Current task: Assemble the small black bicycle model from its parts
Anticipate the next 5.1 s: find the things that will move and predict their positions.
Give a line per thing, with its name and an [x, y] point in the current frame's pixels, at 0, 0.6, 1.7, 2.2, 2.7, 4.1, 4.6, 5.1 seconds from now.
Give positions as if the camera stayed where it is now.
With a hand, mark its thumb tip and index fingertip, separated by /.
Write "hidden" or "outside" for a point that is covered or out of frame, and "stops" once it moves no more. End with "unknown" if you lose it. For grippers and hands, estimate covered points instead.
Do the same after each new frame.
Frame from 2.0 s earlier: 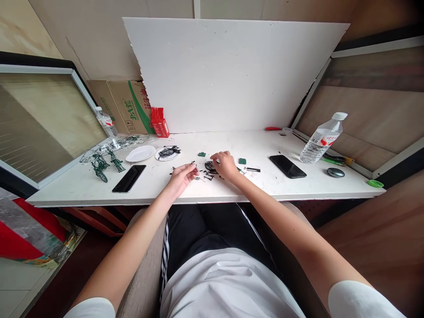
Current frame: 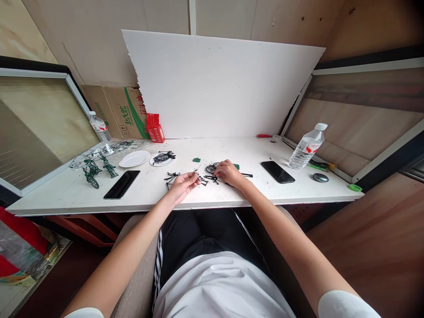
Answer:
right hand: [217, 173]/[214, 176] [217, 172]/[215, 175] [202, 173]/[202, 175] [202, 174]/[202, 178] [202, 175]/[201, 178] [199, 178]/[199, 179] [199, 180]/[200, 177] [202, 181]/[200, 178]

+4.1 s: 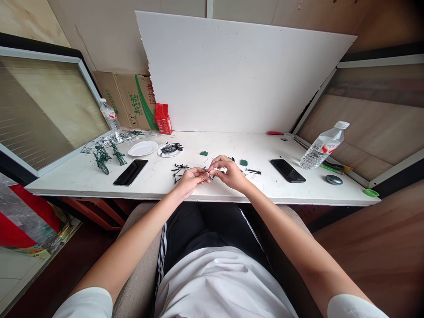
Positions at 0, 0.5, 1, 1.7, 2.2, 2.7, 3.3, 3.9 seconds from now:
small thin screwdriver: hidden hidden hidden hidden hidden hidden [237, 178] [237, 163]
right hand: [209, 171]/[208, 172] [209, 173]/[208, 170] [211, 175]/[209, 171] [212, 174]/[208, 171] [210, 173]/[207, 172] [216, 169]/[213, 168] [235, 183]/[237, 182] [229, 165]/[230, 165]

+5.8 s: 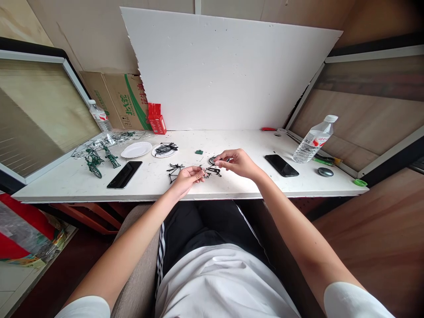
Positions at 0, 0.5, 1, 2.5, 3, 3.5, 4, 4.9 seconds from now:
small thin screwdriver: [224, 161] [224, 161] [223, 160] [222, 161] [221, 163] [220, 163] [220, 163] [213, 167]
right hand: [216, 163]/[214, 164] [215, 163]/[214, 164] [215, 164]/[213, 163] [213, 165]/[213, 165] [213, 165]/[212, 166] [213, 165]/[211, 166] [211, 165]/[211, 166] [209, 164]/[222, 175]

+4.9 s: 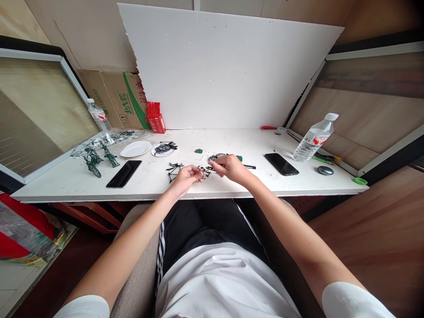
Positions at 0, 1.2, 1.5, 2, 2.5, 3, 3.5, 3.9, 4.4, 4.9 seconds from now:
small silver handlebar assembly with black grips: [201, 170] [197, 165] [198, 164] [196, 164] [194, 163] stops
small thin screwdriver: [212, 166] [210, 165] [210, 164] [208, 164] [206, 164] [205, 164] [204, 163] stops
left hand: [206, 173]/[199, 174] [204, 165]/[197, 168] [203, 165]/[197, 168] [201, 164]/[197, 168] [199, 162]/[195, 167] [197, 163]/[195, 167] stops
right hand: [208, 163]/[221, 174] [210, 158]/[221, 169] [212, 163]/[217, 165] [210, 161]/[218, 166] [209, 159]/[217, 167] [208, 163]/[216, 167] [208, 163]/[212, 171] [206, 166]/[208, 172] [205, 161]/[208, 178] [205, 169]/[204, 175]

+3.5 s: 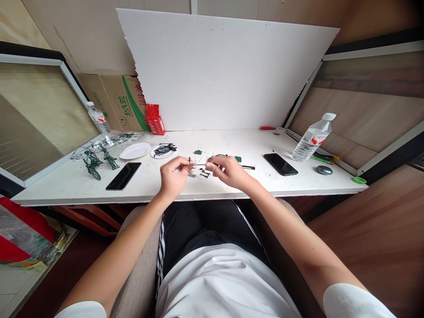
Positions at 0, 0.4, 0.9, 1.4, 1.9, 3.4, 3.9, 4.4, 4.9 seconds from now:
left hand: [192, 164]/[193, 168] [192, 164]/[191, 167] [191, 165]/[191, 168] [193, 166]/[191, 168] [189, 168]/[193, 171] [182, 164]/[191, 167] [186, 164]/[190, 167] stops
right hand: [206, 165]/[211, 172] [204, 167]/[206, 173] [203, 162]/[207, 179] [204, 170]/[203, 176] [205, 167]/[203, 180] [200, 164]/[197, 177] [200, 172]/[202, 177] [198, 167]/[196, 182] [200, 167]/[198, 180]

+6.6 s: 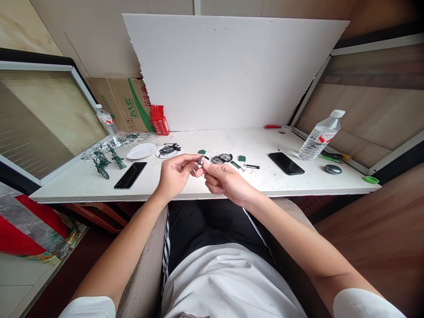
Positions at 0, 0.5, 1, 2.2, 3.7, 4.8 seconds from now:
small silver handlebar assembly with black grips: [200, 163] [199, 160] [208, 165] [210, 164] stops
small thin screwdriver: [205, 166] [208, 160] [219, 154] [223, 150] stops
left hand: [198, 162]/[200, 157] [203, 164]/[200, 156] [211, 172]/[209, 165] [207, 168]/[212, 174] [207, 167]/[208, 179] [213, 169]/[207, 184]
right hand: [203, 164]/[200, 178] [214, 160]/[217, 172] [213, 153]/[215, 165] [219, 151]/[216, 161] [217, 151]/[217, 163] [218, 151]/[223, 163]

